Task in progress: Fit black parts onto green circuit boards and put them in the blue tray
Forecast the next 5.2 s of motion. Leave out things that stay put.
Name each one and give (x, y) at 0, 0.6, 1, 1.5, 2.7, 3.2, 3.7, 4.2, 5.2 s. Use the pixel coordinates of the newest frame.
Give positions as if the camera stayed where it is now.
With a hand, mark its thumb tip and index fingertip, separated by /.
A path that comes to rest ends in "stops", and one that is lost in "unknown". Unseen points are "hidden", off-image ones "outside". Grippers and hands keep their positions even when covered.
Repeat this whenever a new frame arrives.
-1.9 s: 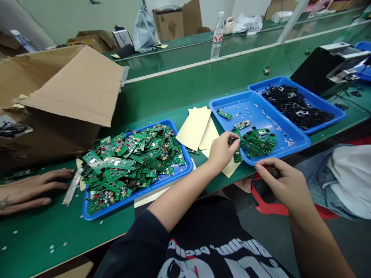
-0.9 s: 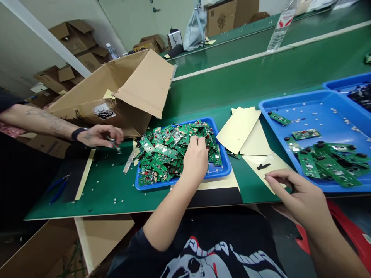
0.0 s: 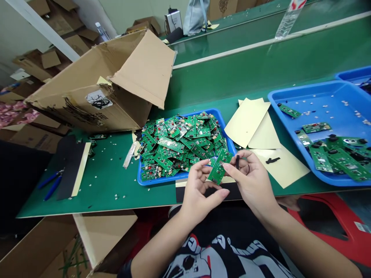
green circuit board: (220, 166) (216, 189) (221, 193) (220, 189) (223, 193) (221, 187) (217, 173) (214, 174) (217, 180)
black foam strip: (237, 162) (234, 164) (242, 169) (236, 162) (240, 167) (250, 162) (246, 170) (244, 165) (261, 160)
left hand: (226, 189)/(210, 162) (224, 177)/(224, 164) (234, 180)/(231, 164) (231, 176)/(228, 158) (233, 180)/(229, 164) (230, 175)/(222, 166) (229, 169)/(233, 164) (223, 168)/(227, 173) (221, 173)/(217, 157)
right hand: (223, 164)/(235, 158) (235, 166)/(232, 167) (234, 165)/(223, 165) (238, 165)/(227, 159) (233, 165)/(224, 162) (239, 162)/(234, 158) (239, 167)/(227, 164) (239, 164)/(235, 148) (256, 160)/(252, 165)

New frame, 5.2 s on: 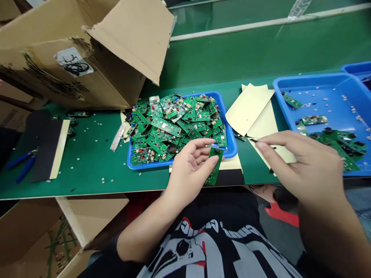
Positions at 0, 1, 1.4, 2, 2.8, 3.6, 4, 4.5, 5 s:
green circuit board: (214, 166) (220, 159) (218, 160) (217, 158) (215, 156) (217, 157) (222, 163) (221, 166) (209, 169)
black foam strip: (264, 147) (234, 156) (239, 149) (241, 154) (221, 159) (225, 159) (225, 165) (240, 158) (222, 154)
left hand: (219, 159)/(216, 143) (224, 155)/(230, 147) (222, 159)/(228, 148) (225, 169)/(235, 169) (222, 160)/(220, 150) (218, 160)/(219, 155) (227, 167)/(225, 160) (222, 164)/(230, 146) (214, 155)/(224, 151)
right hand: (258, 146)/(254, 151) (232, 157)/(233, 167) (234, 154)/(225, 141) (238, 158)/(235, 164) (237, 175)/(228, 163) (230, 161)/(233, 169) (228, 164)/(230, 172) (229, 153)/(224, 161) (229, 155)/(225, 148)

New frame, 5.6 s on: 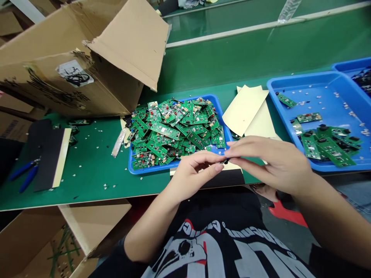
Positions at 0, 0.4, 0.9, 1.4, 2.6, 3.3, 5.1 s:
green circuit board: (215, 164) (221, 159) (224, 159) (221, 161) hidden (316, 137) hidden
black foam strip: (226, 161) (243, 159) (227, 161) (219, 160) hidden hidden hidden
left hand: (226, 169)/(230, 163) (224, 166)/(228, 151) (218, 163)/(223, 156) (225, 172)/(226, 152) (246, 158)/(253, 156) (331, 120)/(324, 114) (185, 184)/(173, 174)
right hand: (237, 158)/(221, 158) (261, 138)/(240, 132) (226, 171)/(233, 177) (223, 170)/(230, 174) (276, 143)/(272, 150) (311, 168)/(303, 155) (267, 153)/(271, 157)

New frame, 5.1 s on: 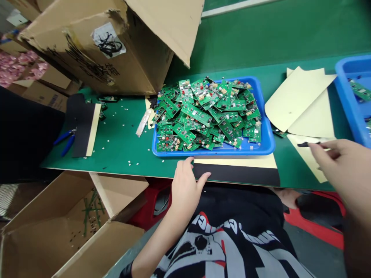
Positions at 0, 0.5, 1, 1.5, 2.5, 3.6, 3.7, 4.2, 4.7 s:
black foam strip: hidden hidden hidden (205, 174) (255, 164) (307, 196) (316, 201) (294, 151) (297, 147)
left hand: (205, 172)/(193, 160) (205, 177)/(193, 173) (201, 184)/(191, 169) (206, 182)/(206, 178) (216, 181)/(219, 167) (223, 129)/(217, 126) (222, 129)/(218, 125) (270, 163)/(275, 147) (281, 162)/(274, 151)
right hand: (309, 153)/(315, 159) (306, 155)/(310, 161) (221, 186)/(209, 182) (210, 174)/(202, 174) (306, 157)/(303, 157) unknown

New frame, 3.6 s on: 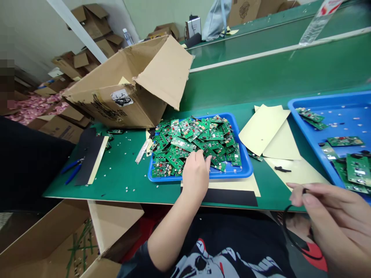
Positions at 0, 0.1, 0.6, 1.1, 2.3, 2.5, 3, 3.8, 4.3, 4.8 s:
green circuit board: hidden hidden (242, 198) (241, 202) (249, 203) (248, 202) (242, 200) (212, 191) (246, 189) (242, 191)
black foam strip: (276, 216) (282, 220) (258, 175) (257, 172) (251, 181) (250, 181) (251, 183) (240, 179) (251, 185) (248, 190)
left hand: (210, 156)/(205, 153) (209, 156)/(206, 153) (241, 186)/(244, 172) (248, 185)/(245, 175) (247, 187)/(246, 179) (248, 187)/(245, 179) (245, 185)/(249, 180) (224, 185)/(235, 185) (238, 196)/(249, 188) (246, 202)/(251, 183)

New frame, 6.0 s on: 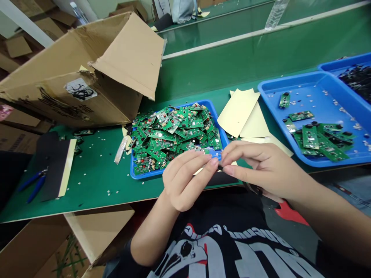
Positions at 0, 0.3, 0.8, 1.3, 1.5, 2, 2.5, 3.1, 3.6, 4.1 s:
green circuit board: (218, 168) (217, 167) (216, 167) (213, 169) (215, 168) (214, 162) (211, 163) (214, 166) (214, 171) (219, 167)
black foam strip: (220, 165) (261, 190) (277, 207) (262, 198) (219, 169) (235, 193) (214, 160) (231, 160) (223, 168) (275, 182)
left hand: (211, 170)/(219, 164) (215, 170)/(216, 163) (213, 168)/(214, 163) (213, 170)/(212, 165) (218, 171)/(215, 162) (217, 171)/(225, 150) (210, 161)/(224, 154) (213, 159)/(228, 164) (224, 173)/(232, 167) (214, 171)/(221, 165)
right hand: (223, 168)/(223, 173) (225, 170)/(228, 177) (224, 168)/(227, 176) (220, 167)/(216, 174) (223, 164)/(212, 168) (224, 161)/(221, 167) (220, 161)/(220, 166) (229, 158)/(224, 163) (235, 166)/(218, 171) outside/(274, 131)

